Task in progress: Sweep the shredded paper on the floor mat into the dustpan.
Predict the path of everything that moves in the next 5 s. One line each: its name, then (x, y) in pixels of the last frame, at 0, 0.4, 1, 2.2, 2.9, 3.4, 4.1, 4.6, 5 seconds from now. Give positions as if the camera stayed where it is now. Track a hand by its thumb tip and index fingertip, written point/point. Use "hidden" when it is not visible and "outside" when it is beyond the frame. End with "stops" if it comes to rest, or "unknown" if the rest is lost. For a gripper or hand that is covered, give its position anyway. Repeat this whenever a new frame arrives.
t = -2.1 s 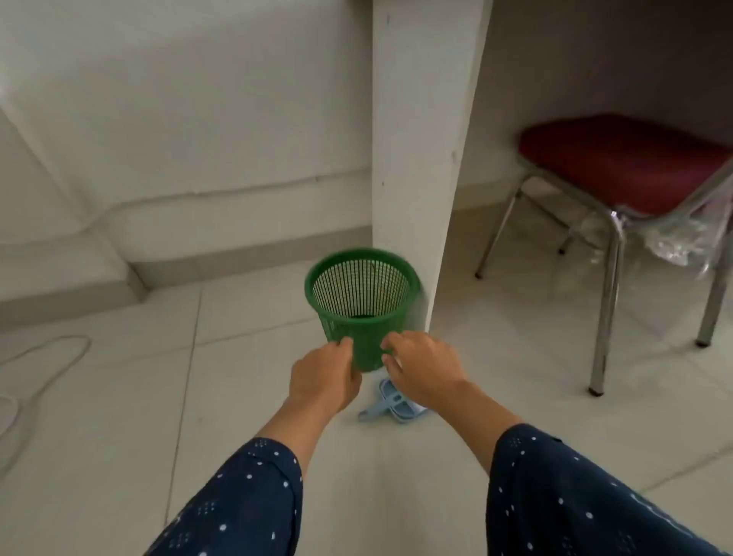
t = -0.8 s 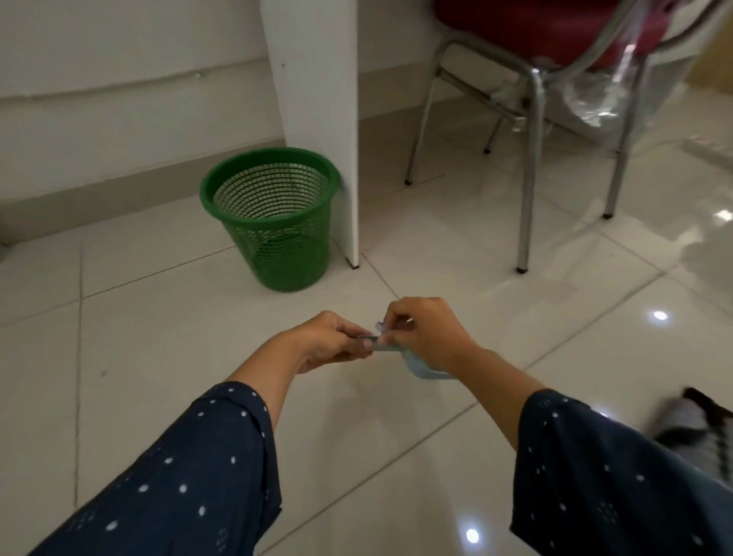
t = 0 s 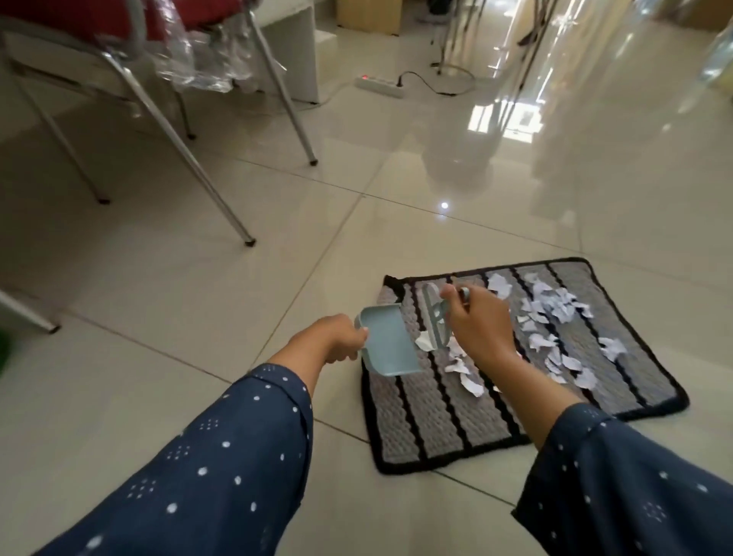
small blue dustpan: (388, 340) (391, 354) (412, 341) (444, 367) (454, 370) (453, 367) (442, 338) (424, 351) (447, 361)
small blue hand brush: (434, 315) (448, 339) (456, 299) (523, 342) (522, 350) (515, 365) (508, 306) (499, 339) (517, 325)
bunch of white paper shreds: (504, 350) (504, 350) (494, 342) (498, 370) (514, 368) (481, 365) (470, 333) (448, 347) (478, 358)
left hand: (363, 336)/(353, 357) (374, 336)/(354, 353) (395, 327)/(376, 342) (432, 354)/(412, 370) (445, 356)/(429, 376) (445, 353)/(429, 368) (432, 327)/(419, 346) (415, 339)/(395, 355) (441, 347)/(419, 357)
right hand: (451, 289)/(449, 318) (482, 307)/(471, 326) (469, 302)/(461, 302) (518, 328)/(526, 357) (521, 337)/(527, 365) (521, 336)/(524, 361) (518, 299)/(512, 300) (513, 328)/(505, 330) (525, 321)/(523, 329)

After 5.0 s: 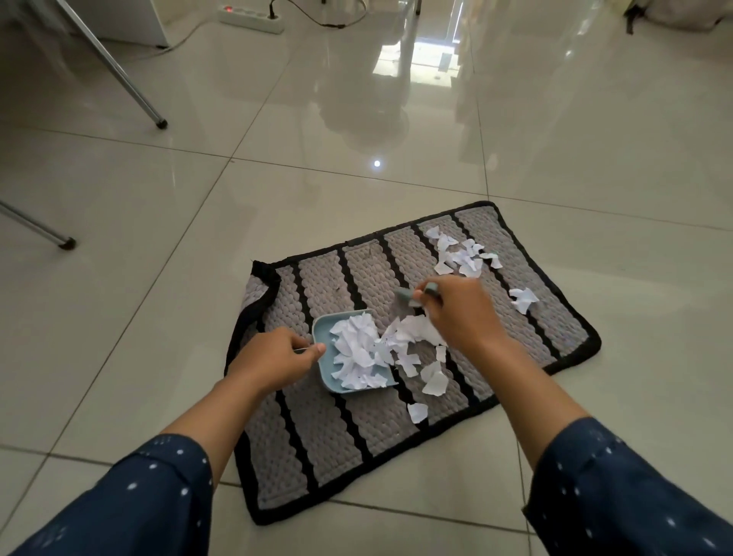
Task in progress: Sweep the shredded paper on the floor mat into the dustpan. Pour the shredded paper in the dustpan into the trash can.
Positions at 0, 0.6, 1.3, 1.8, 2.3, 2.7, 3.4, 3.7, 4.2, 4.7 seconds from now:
small blue dustpan: (342, 352) (345, 354) (352, 394) (348, 378) (352, 388) (357, 388) (197, 331) outside outside hidden
small blue hand brush: (409, 298) (390, 327) (440, 379) (410, 326) (424, 357) (395, 370) (229, 282) outside outside hidden
bunch of white paper shreds: (362, 351) (366, 351) (375, 383) (365, 369) (365, 381) (362, 378) (255, 304) (58, 298) outside outside
left hand: (325, 341)/(304, 356) (328, 347)/(308, 377) (331, 380)/(304, 410) (326, 369)/(305, 399) (324, 380)/(292, 410) (333, 378)/(320, 407) (142, 330)/(112, 394) outside unknown
right hand: (416, 291)/(418, 300) (390, 308)/(405, 334) (438, 338)/(447, 373) (410, 311)/(412, 330) (425, 329)/(428, 348) (393, 332)/(405, 365) (184, 204)/(210, 234) outside unknown

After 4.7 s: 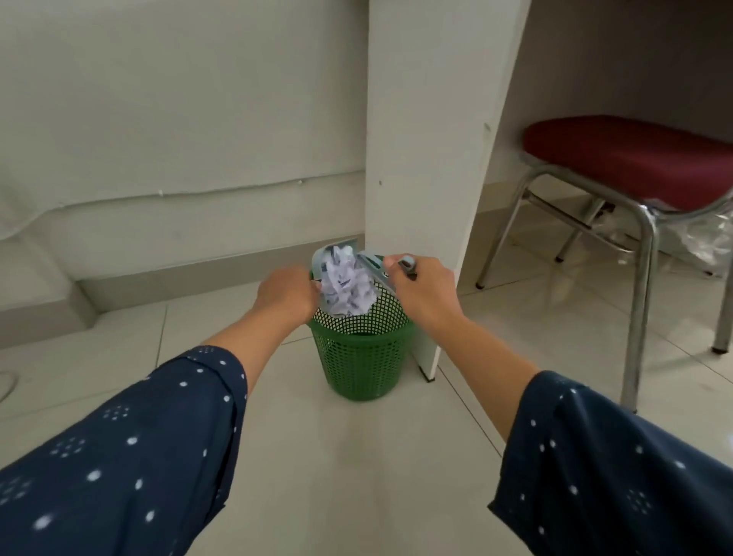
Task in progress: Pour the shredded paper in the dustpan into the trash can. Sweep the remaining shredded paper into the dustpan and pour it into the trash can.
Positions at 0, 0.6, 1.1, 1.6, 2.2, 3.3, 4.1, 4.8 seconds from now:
small blue dustpan: (336, 264) (367, 267) (650, 396) outside outside outside outside outside
small blue hand brush: (379, 273) (425, 286) outside outside outside hidden hidden hidden
bunch of white paper shreds: (346, 282) (365, 369) stops
left hand: (312, 284)/(305, 297) (342, 275)/(333, 301) (623, 397)/(616, 439) outside outside outside outside outside
right hand: (390, 257)/(383, 270) (445, 260)/(434, 278) outside outside outside unknown

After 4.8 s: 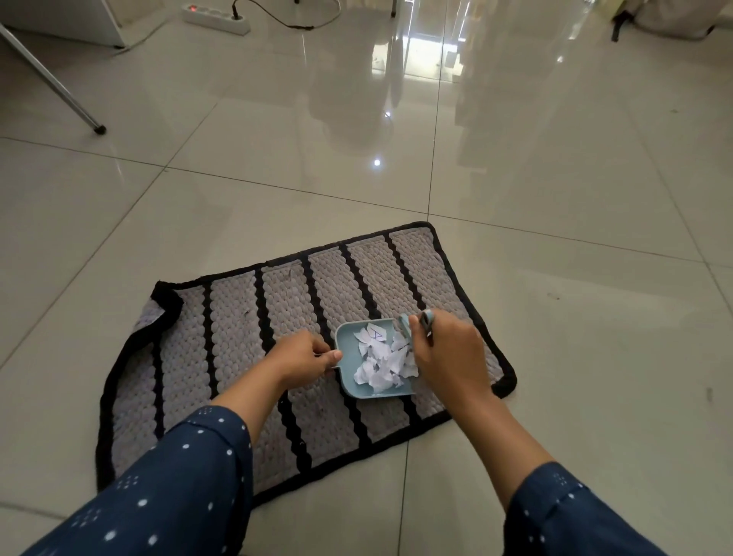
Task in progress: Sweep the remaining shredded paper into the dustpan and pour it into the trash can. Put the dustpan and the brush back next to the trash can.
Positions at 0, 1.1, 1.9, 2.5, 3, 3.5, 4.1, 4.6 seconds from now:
small blue dustpan: (370, 359) (132, 264) outside outside outside outside outside outside
small blue hand brush: (409, 329) outside hidden hidden hidden hidden outside outside
bunch of white paper shreds: (385, 359) outside hidden hidden hidden hidden hidden hidden
left hand: (340, 351)/(333, 367) outside unknown
right hand: (414, 320)/(424, 344) outside unknown

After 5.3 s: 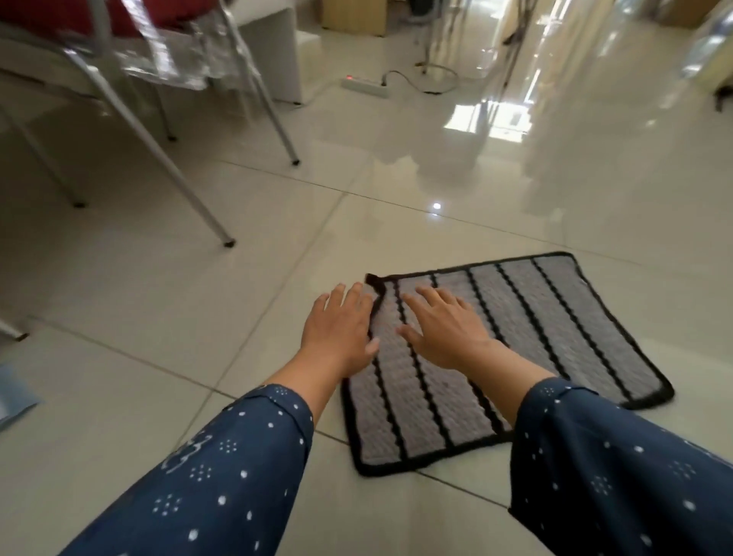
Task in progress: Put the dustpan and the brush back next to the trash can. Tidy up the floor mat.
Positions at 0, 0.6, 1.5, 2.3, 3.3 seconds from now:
gray floor mat with black stripes: (498, 350) (446, 347) (409, 361) (411, 366) (446, 411)
left hand: (390, 341)/(378, 292) (447, 380)/(418, 338) (383, 391)/(366, 348) (375, 371)/(356, 342) (345, 284)/(327, 257)
right hand: (404, 328)/(412, 292) (454, 374)/(470, 345) (430, 412)/(448, 374) (400, 369)/(413, 342) (346, 306)/(358, 282)

